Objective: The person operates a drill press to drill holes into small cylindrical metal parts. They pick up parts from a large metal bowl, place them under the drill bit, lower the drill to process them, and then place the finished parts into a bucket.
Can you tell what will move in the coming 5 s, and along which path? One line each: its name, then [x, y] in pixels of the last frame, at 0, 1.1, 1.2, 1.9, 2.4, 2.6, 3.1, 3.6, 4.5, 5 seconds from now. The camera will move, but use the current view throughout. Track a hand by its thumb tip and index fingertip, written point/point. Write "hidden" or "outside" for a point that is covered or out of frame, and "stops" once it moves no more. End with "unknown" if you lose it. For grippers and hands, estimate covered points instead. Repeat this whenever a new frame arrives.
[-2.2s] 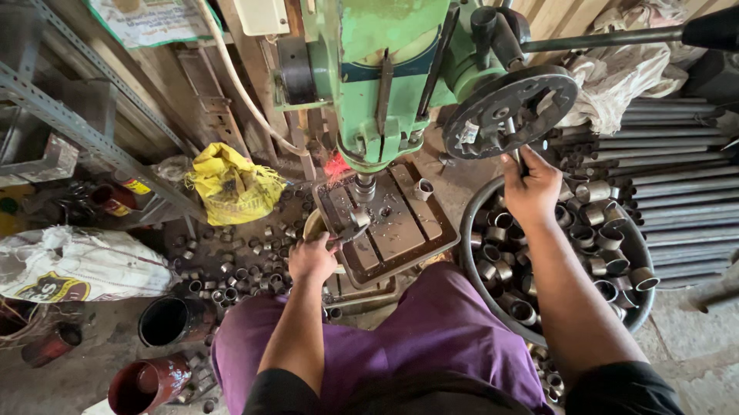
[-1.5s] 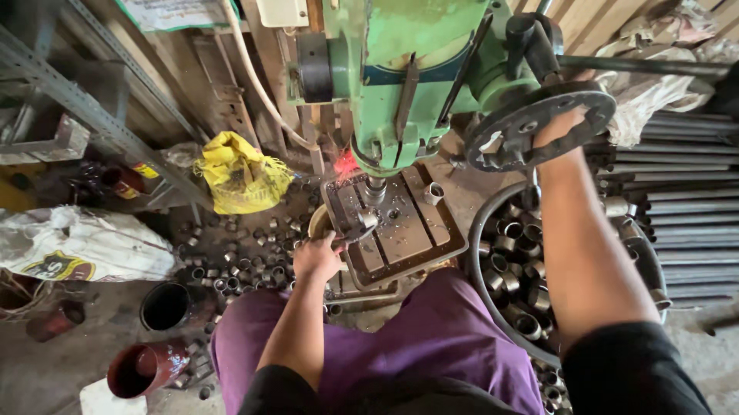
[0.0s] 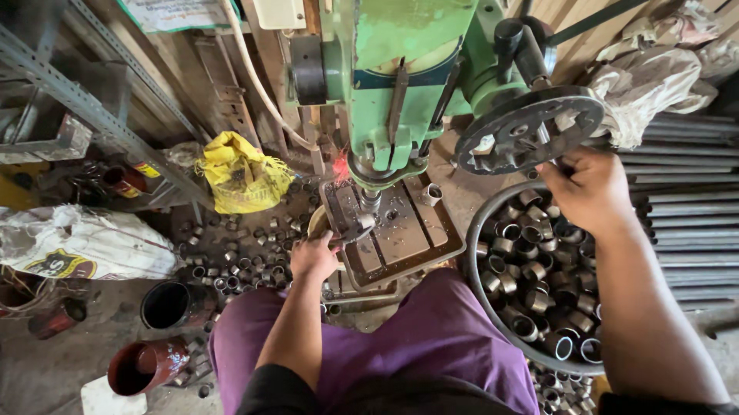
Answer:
metal gripping pliers: [350, 236] [342, 237] [344, 238] [323, 250] [307, 258] [301, 262] [411, 282] [410, 281] [400, 274] [347, 239]
short steel sleeve: hidden hidden hidden [627, 333] [647, 323] [596, 295] [474, 261] [451, 255] [422, 252] [364, 221]
left hand: [339, 248]/[332, 239] [334, 251]/[325, 240] [332, 253]/[322, 239] [285, 273]/[283, 265] [294, 285]/[292, 277] [295, 288]/[293, 279] [373, 306]/[385, 293] [387, 314]/[391, 300] [371, 299]/[372, 268] [340, 247]/[331, 233]
right hand: [543, 168]/[544, 159] [657, 217]/outside [670, 243]/outside [618, 331]/[644, 314] [628, 300]/[655, 305] [604, 290]/[593, 283] [496, 262]/[465, 257] [473, 253]/[441, 248] [449, 252]/[434, 241] [574, 233]/[585, 213]

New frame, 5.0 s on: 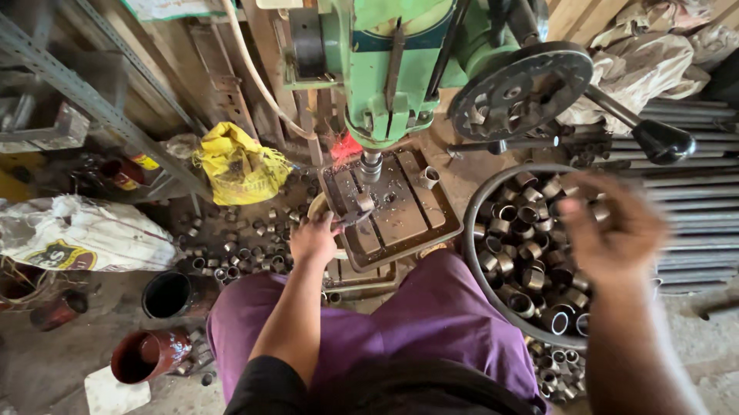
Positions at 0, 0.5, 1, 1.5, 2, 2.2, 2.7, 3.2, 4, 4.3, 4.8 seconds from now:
drill press feed wheel with levers: [518, 91] [531, 96] [525, 97] [525, 99] [518, 102] [520, 103] [525, 101] [528, 100] [536, 104] [526, 105] [524, 107]
right hand: [573, 197]/[584, 177] [585, 147]/[602, 147] [550, 156]/[544, 148] [530, 153]/[527, 150] [526, 153]/[526, 144] [526, 151]/[528, 141] [522, 149]/[526, 138] [519, 144]/[520, 143] outside [553, 36]/[549, 4] [534, 144]/[538, 132]

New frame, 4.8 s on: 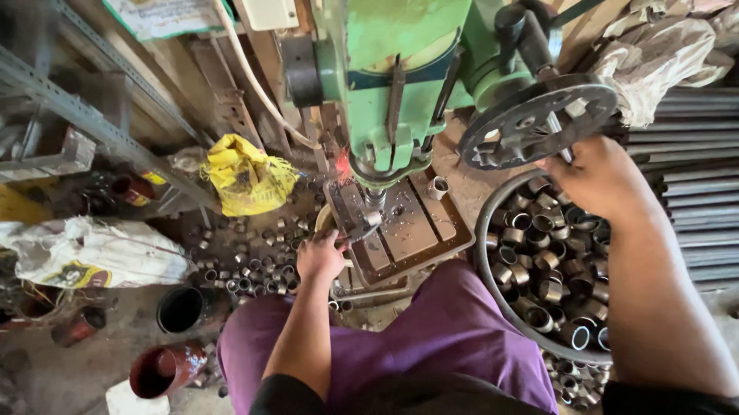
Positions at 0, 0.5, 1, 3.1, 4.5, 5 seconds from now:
drill press feed wheel with levers: [536, 122] [550, 122] [548, 124] [537, 122] [537, 122] [554, 132]
metal gripping pliers: [357, 234] [360, 236] [361, 239] [360, 269] [371, 249] [363, 242]
short steel sleeve: hidden hidden hidden [523, 262] [388, 232] [378, 223]
left hand: [346, 244]/[338, 238] [349, 246]/[339, 235] [351, 250]/[341, 242] [348, 297]/[356, 290] [360, 264]/[350, 250] [355, 252]/[346, 242]
right hand: [548, 163]/[552, 150] [546, 166]/[543, 158] [609, 183]/[651, 155] [545, 256]/[520, 250] [498, 250]/[501, 225] [627, 147]/[638, 151]

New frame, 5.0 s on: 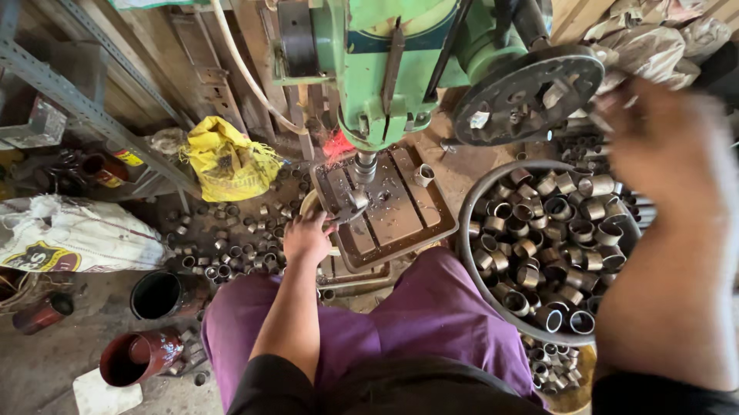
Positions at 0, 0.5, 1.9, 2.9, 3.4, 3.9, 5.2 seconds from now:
drill press feed wheel with levers: [527, 97] [526, 95] [541, 91] [540, 87] [540, 91] [544, 99] [530, 80]
right hand: [592, 114]/[602, 120] [552, 150]/[538, 142] [521, 142]/[528, 132] [512, 129]/[506, 143] outside [598, 86]/[574, 94] [527, 140]/[537, 128]

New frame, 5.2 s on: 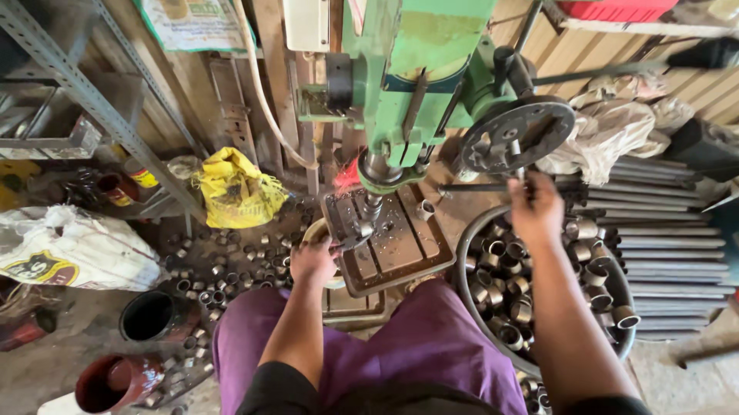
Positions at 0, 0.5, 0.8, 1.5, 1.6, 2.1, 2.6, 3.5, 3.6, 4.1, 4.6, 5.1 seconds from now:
drill press feed wheel with levers: [516, 136] [505, 156] [511, 147] [511, 147] [511, 147] [511, 147] [511, 147] [520, 151] [523, 151] [523, 147] [523, 149] [528, 151]
metal gripping pliers: [349, 243] [338, 253] [328, 255] [364, 271] [370, 273] [397, 285] [396, 279] [350, 244] [349, 243] [360, 257] [344, 239] [349, 242]
short steel sleeve: [365, 228] [355, 237] [343, 237] hidden hidden hidden hidden hidden hidden hidden hidden hidden
short steel sleeve: hidden hidden hidden [533, 309] [540, 302] [448, 265] [415, 262] [365, 231] [365, 229] [378, 251] [358, 224] [363, 227]
left hand: [339, 254]/[333, 244] [327, 264]/[322, 254] [310, 278]/[309, 253] [274, 288]/[252, 272] [273, 284]/[255, 273] [353, 313]/[371, 299] [373, 309]/[371, 302] [340, 251]/[333, 244] [340, 251]/[333, 244] [346, 261]/[343, 250] [334, 246]/[323, 239] [338, 249]/[324, 246]
right hand: [514, 185]/[522, 176] [559, 233]/[643, 194] [598, 258]/[618, 244] [532, 309]/[536, 299] [530, 302]/[534, 294] [451, 281]/[457, 263] [420, 280]/[426, 260] [566, 181]/[565, 178] [544, 192]/[545, 187] [556, 190]/[565, 176] [554, 187]/[570, 160] [555, 190]/[567, 162]

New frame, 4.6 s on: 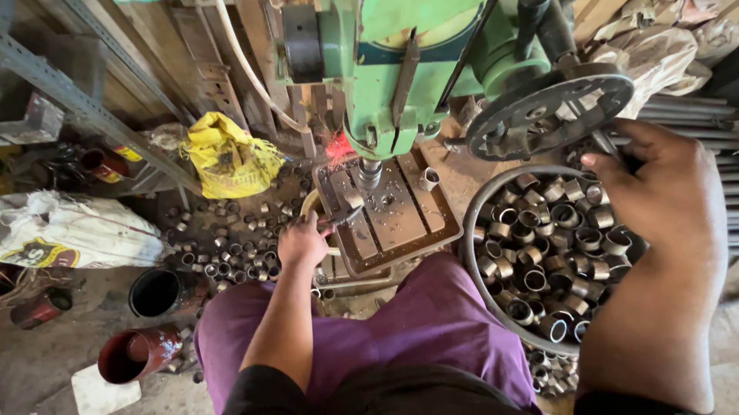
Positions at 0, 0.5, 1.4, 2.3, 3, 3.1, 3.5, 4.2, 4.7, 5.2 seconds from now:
drill press feed wheel with levers: [548, 113] [555, 115] [554, 115] [530, 115] [534, 113] [534, 112] [541, 111] [556, 117] [564, 124] [544, 115]
right hand: [587, 163]/[610, 127] [588, 166]/[606, 128] [576, 168]/[591, 139] [534, 164]/[538, 156] [525, 159]/[530, 153] [526, 159]/[529, 153] [525, 157]/[529, 152] outside [611, 117]/[604, 76] [539, 106]/[547, 83]

